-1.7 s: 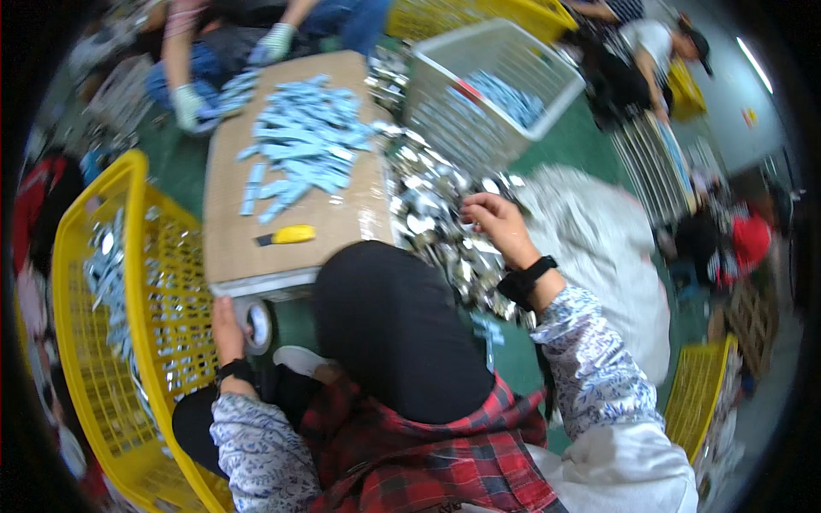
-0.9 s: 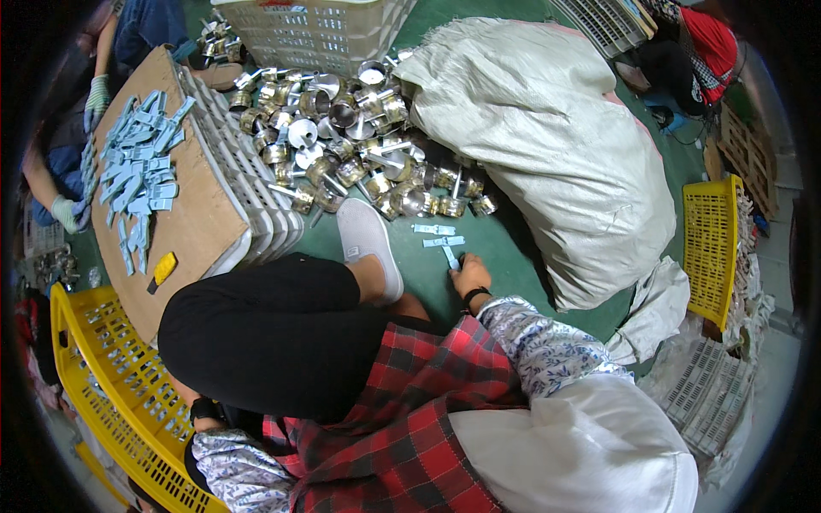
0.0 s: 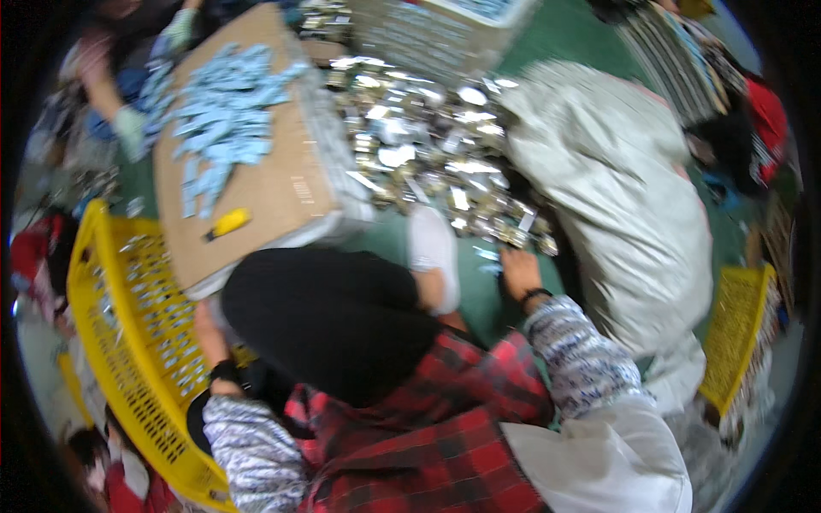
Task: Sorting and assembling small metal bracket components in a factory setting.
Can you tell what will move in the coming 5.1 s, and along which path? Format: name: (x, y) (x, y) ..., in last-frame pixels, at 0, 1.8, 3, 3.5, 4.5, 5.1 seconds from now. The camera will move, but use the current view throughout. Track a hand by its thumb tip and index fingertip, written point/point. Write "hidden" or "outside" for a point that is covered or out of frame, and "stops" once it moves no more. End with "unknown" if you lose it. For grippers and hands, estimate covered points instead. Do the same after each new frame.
yellow utility knife: (227, 224) (227, 224) (227, 224) (227, 224) (239, 213) (224, 244)
small bunch of light-blue metal brackets: (491, 262) (230, 181) stops
left hand: (201, 307)/(207, 299) (223, 295)/(229, 288) (222, 291)/(229, 285) (222, 293)/(232, 286) (228, 291)/(232, 283) (230, 290)/(234, 281)
right hand: (507, 264)/(505, 254) (311, 147)/(305, 140) (188, 150)/(193, 139) (199, 152)/(197, 150) (243, 223)/(244, 217) (230, 241)/(225, 237)

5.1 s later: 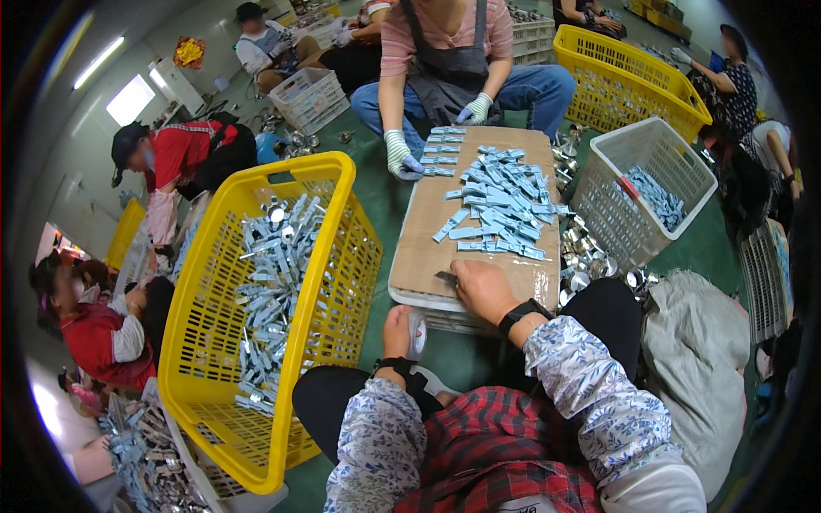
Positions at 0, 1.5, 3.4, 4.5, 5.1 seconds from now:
yellow utility knife: (452, 280) (463, 288) (460, 297) stops
right hand: (463, 281)/(461, 276) (469, 288)/(473, 286) (467, 298)/(470, 292) stops

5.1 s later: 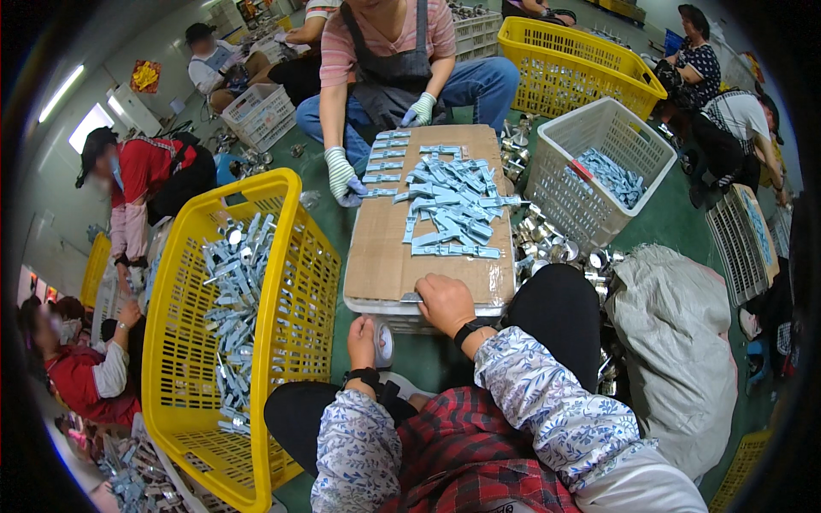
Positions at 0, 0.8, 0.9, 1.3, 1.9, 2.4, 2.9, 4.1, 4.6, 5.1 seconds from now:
roll of clear tape: (382, 344) (393, 334) (391, 333) (396, 330) (393, 332) (391, 333) (392, 331) (385, 343) stops

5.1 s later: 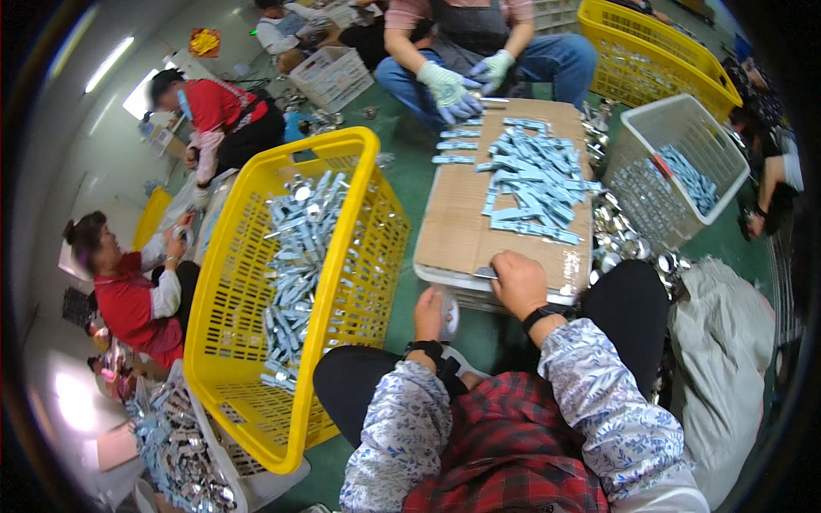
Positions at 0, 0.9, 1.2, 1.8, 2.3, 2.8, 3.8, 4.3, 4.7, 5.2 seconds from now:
roll of clear tape: (448, 315) (467, 314) (464, 311) (463, 311) (463, 310) (457, 314) (452, 318) stops
left hand: (440, 292)/(442, 286) (457, 292)/(458, 286) (454, 288)/(453, 282) (454, 288)/(456, 284) (454, 288)/(454, 283) (450, 288)/(449, 285) (442, 293)/(445, 288) (443, 298)/(444, 291) (437, 294)/(439, 289) (441, 289)/(445, 289)

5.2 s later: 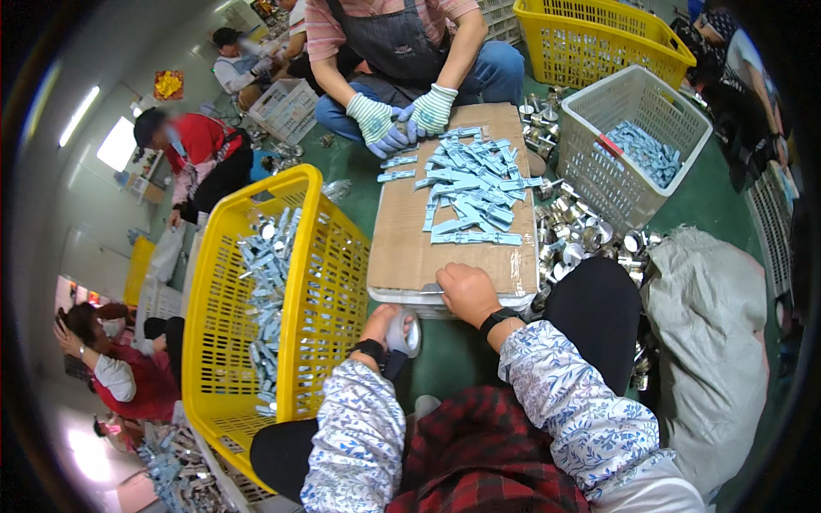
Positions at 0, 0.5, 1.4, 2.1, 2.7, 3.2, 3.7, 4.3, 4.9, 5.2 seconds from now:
roll of clear tape: (405, 333) (405, 344) (395, 362) (404, 362) (405, 356) stops
yellow utility knife: (436, 289) (449, 287) (453, 285) (442, 288) (443, 284) (443, 284) (443, 284) (481, 210) (510, 148) (523, 148)
left hand: (396, 306)/(400, 306) (393, 317)/(401, 314) (403, 335)/(406, 334) (403, 338)/(410, 335) (401, 331)/(409, 326) (401, 330)/(407, 323) (396, 322)/(400, 317) (392, 324)/(400, 330) (396, 326)/(403, 325) (393, 325)/(399, 320)
right hand: (447, 288)/(448, 282) (454, 290)/(446, 277) (456, 288)/(449, 278) (453, 294)/(446, 281) (454, 288)/(446, 275) (452, 289)/(446, 275) (451, 290)/(446, 275) (464, 229)/(455, 219) (500, 155)/(496, 141) (512, 154)/(508, 140)

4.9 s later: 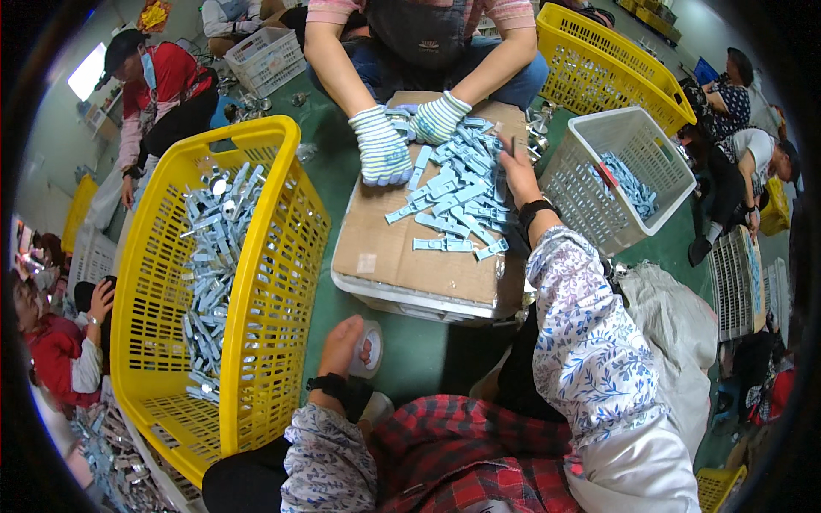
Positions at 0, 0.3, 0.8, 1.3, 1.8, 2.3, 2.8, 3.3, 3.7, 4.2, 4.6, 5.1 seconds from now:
roll of clear tape: (367, 349) (365, 348) (366, 344) (362, 327) (361, 322) (367, 335) (368, 343) (368, 340) (368, 341) (364, 344) (348, 392) (314, 344)
yellow utility knife: (512, 149) (526, 152) (534, 157) (533, 147) (422, 306) (398, 299) hidden hidden hidden hidden hidden hidden
left hand: (359, 320)/(365, 318) (357, 319)/(361, 313) (361, 317)/(365, 310) (357, 310)/(355, 297) (367, 309)/(360, 292) (373, 311)/(370, 308) (370, 317)/(373, 317) (366, 310)/(372, 317) (365, 312)/(372, 318) (360, 320)/(364, 325) (345, 373)/(340, 376) (311, 307)/(313, 296)
right hand: (501, 153)/(499, 137) (514, 155)/(512, 140) (528, 159)/(526, 147) (521, 153)/(518, 141) (409, 321)/(415, 297) (409, 308)/(416, 298) (383, 311)/(390, 306) (386, 307)/(388, 306) (384, 309)/(386, 307) (389, 318)/(389, 314) (374, 292)/(377, 293) (386, 273)/(387, 271)

